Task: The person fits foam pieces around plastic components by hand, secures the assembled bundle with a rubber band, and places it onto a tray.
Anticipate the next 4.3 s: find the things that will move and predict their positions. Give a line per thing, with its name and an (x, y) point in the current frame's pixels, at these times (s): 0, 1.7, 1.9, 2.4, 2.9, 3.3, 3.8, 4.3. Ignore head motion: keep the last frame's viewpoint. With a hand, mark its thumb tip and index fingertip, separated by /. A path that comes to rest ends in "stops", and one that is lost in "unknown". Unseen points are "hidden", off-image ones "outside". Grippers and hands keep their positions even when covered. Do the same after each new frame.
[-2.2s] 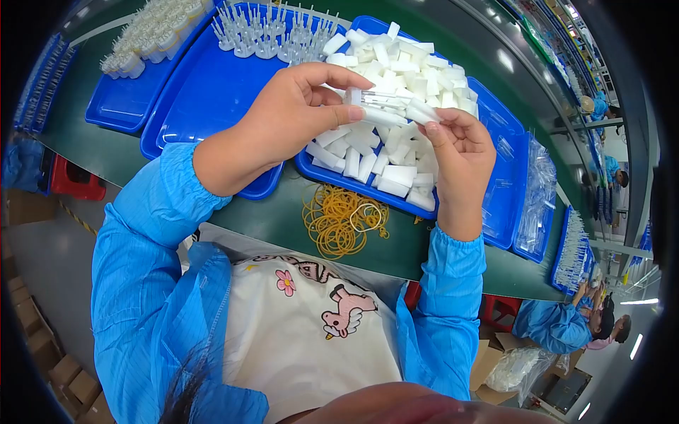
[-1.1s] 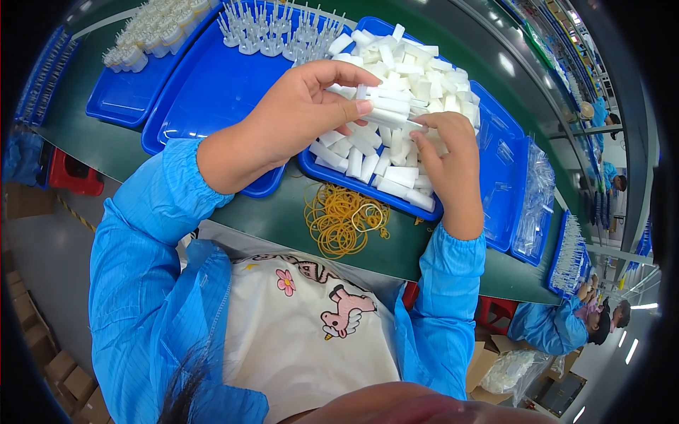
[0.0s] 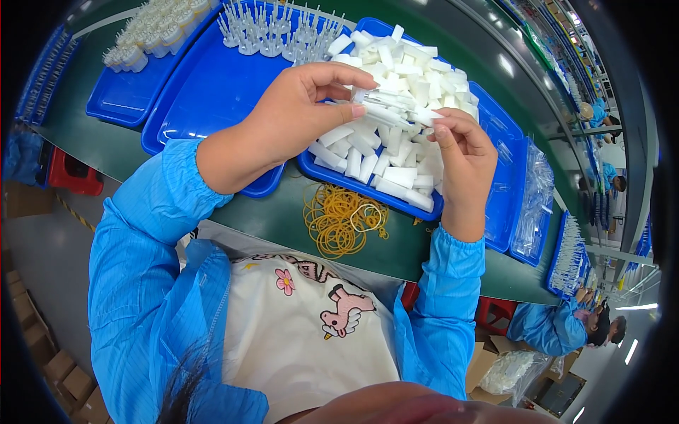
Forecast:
pronged plastic holder with foam: (379, 106) (375, 85) (376, 89) (381, 105) (386, 112) (385, 113) (382, 108) (383, 115)
left hand: (361, 115)/(374, 91) (355, 92)/(365, 67) (360, 96)/(368, 72) (363, 113)/(375, 90) (361, 125)/(375, 96) (364, 122)/(378, 98) (358, 116)/(373, 92) (356, 123)/(372, 97)
right hand: (435, 129)/(437, 117) (393, 154)/(402, 122) (398, 148)/(406, 123) (436, 126)/(440, 117) (442, 123)/(447, 111) (444, 123)/(449, 116) (439, 124)/(445, 110) (420, 130)/(428, 112)

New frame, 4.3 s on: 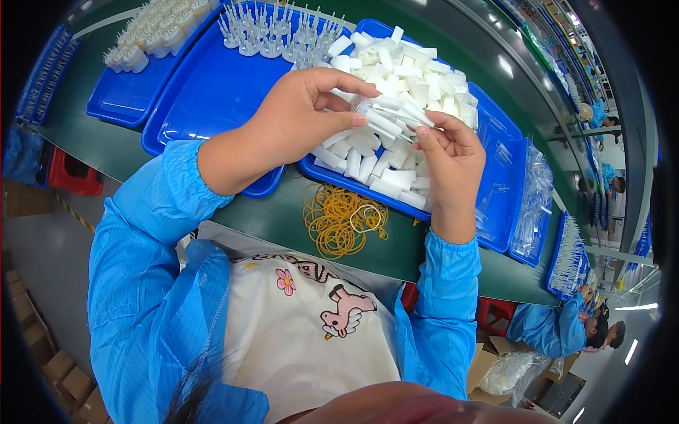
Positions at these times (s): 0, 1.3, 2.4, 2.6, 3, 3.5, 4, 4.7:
pronged plastic holder with foam: (383, 117) (384, 132) (366, 107) (377, 103) (382, 119) (383, 135) (381, 142) (387, 145)
clear plastic sleeve: hidden hidden hidden (510, 153) (444, 129) (428, 141) (424, 139) (416, 143)
left hand: (357, 125)/(373, 99) (363, 144)/(384, 113) (347, 101)/(359, 81) (355, 100)/(368, 80) (360, 129)/(378, 98) (355, 149)/(378, 118) (357, 157)/(389, 131) (364, 160)/(394, 136)
right hand: (420, 131)/(429, 113) (395, 143)/(400, 119) (498, 191)/(500, 177) (507, 159)/(509, 148) (453, 140)/(452, 123) (433, 154)/(441, 134) (432, 148)/(437, 129) (417, 153)/(427, 133)

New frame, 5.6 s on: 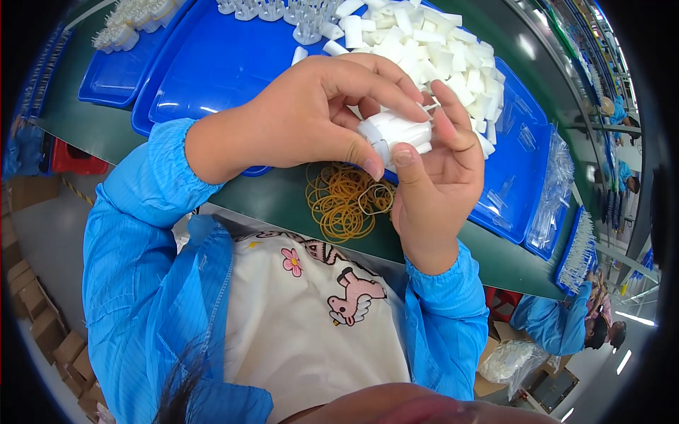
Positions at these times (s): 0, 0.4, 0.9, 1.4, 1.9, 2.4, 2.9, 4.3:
pronged plastic holder with foam: (396, 136) (387, 103) (414, 86) (407, 90) (406, 106) (406, 112) (403, 128) (399, 121)
clear plastic sleeve: hidden hidden hidden (529, 127) (474, 123) (459, 121) (449, 133) hidden
left hand: (369, 182)/(415, 123) (370, 140)/(409, 74) (389, 80)/(410, 49) (386, 87)/(411, 63) (385, 116)/(411, 80) (382, 126)/(412, 88) (378, 141)/(409, 117) (385, 160)/(420, 105)
right hand: (391, 153)/(434, 118) (414, 129)/(436, 88) (505, 173)/(517, 170) (537, 144)/(544, 129) (488, 142)/(498, 121) (465, 144)/(482, 126) (460, 145)/(472, 128) (395, 129)/(444, 100)

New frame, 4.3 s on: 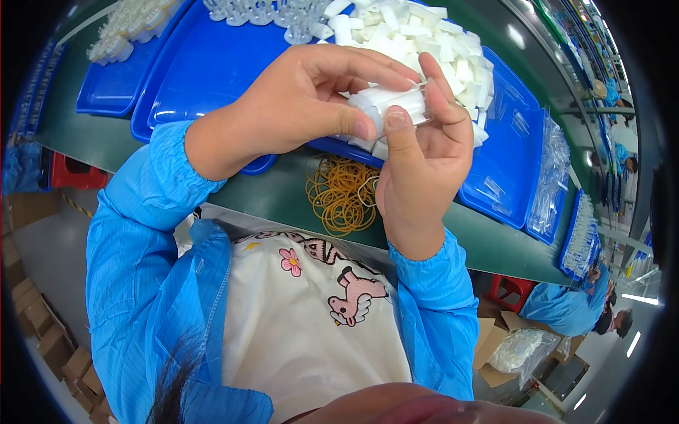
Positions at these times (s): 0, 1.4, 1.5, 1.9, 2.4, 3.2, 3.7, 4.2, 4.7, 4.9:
pronged plastic holder with foam: (387, 110) (394, 78) (394, 85) (392, 90) (391, 99) (390, 104) (388, 117) (387, 117) (372, 67) (361, 45)
clear plastic sleeve: hidden (473, 90) (461, 94) (448, 100) (441, 105) (425, 101) hidden hidden hidden hidden
left hand: (376, 147)/(406, 94) (371, 79)/(395, 53) (372, 87)/(398, 61) (374, 95)/(398, 69) (370, 113)/(407, 89) (372, 127)/(406, 92) (370, 153)/(406, 95) (369, 153)/(407, 98) (358, 86)/(358, 2) (346, 61)/(348, 10)
right hand: (384, 118)/(428, 86) (487, 101)/(491, 79) (476, 103)/(479, 80) (461, 114)/(472, 90) (454, 113)/(466, 94) (429, 112)/(449, 89) (402, 126)/(437, 100) (393, 135)/(433, 104) (479, 132)/(497, 96) (508, 196)/(512, 179)

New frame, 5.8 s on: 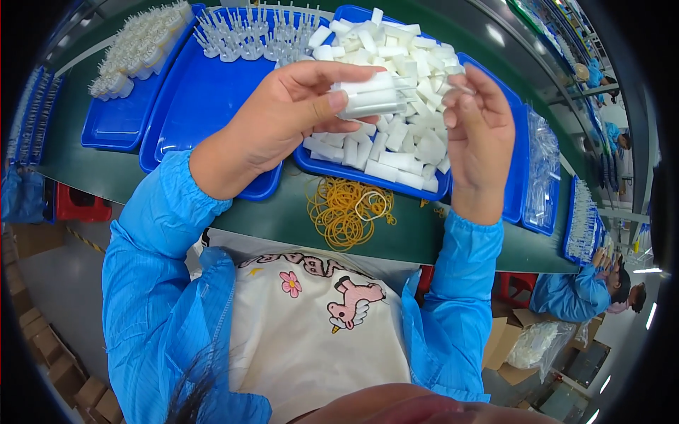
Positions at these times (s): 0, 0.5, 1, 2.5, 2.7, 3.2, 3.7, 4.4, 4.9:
pronged plastic holder with foam: (367, 95) (369, 110) (370, 111) (368, 129) (365, 134) (364, 119) (369, 92) (370, 111) (370, 117)
clear plastic sleeve: (457, 82) (428, 112) (420, 112) hidden hidden hidden hidden hidden hidden
clear plastic sleeve: hidden hidden hidden hidden hidden hidden (503, 121) (461, 114) (429, 120)
left hand: (349, 99)/(371, 75) (352, 119)/(375, 89) (355, 125)/(381, 98) (352, 173)/(375, 113) (352, 187)/(381, 122) (350, 143)/(373, 94) (348, 93)/(370, 70) (353, 128)/(374, 87) (353, 139)/(377, 94)
right hand: (464, 102)/(464, 81) (442, 121)/(445, 98) (432, 128)/(443, 106) (389, 134)/(419, 106) (369, 151)/(405, 117) (400, 131)/(425, 96) (505, 133)/(509, 121) (481, 123)/(485, 100) (447, 135)/(457, 111)

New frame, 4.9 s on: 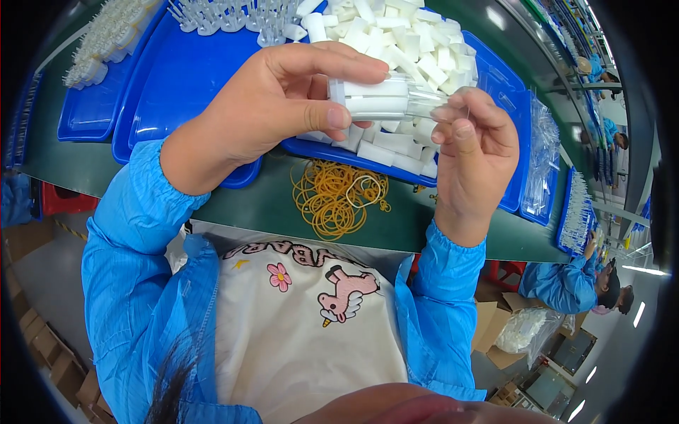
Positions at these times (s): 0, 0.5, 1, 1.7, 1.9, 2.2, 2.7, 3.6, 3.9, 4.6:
pronged plastic holder with foam: (370, 99) (371, 97) (372, 103) (367, 115) (366, 118) (367, 122) (366, 89) (369, 112) (369, 114) (374, 109)
clear plastic sleeve: (435, 104) (430, 101) (423, 111) hidden hidden hidden hidden hidden hidden hidden
left hand: (350, 125)/(379, 72) (355, 114)/(385, 85) (355, 123)/(387, 92) (354, 165)/(388, 93) (352, 177)/(391, 100) (352, 177)/(389, 107) (359, 171)/(398, 101) (356, 155)/(399, 79) (359, 157)/(403, 80) (358, 153)/(393, 69)
right hand: (455, 123)/(467, 97) (442, 119)/(458, 103) (434, 122)/(448, 102) (386, 122)/(422, 97) (376, 133)/(409, 100) (378, 135)/(408, 103) (401, 110)/(417, 63) (372, 141)/(401, 73) (372, 145)/(403, 74) (410, 132)/(414, 58)

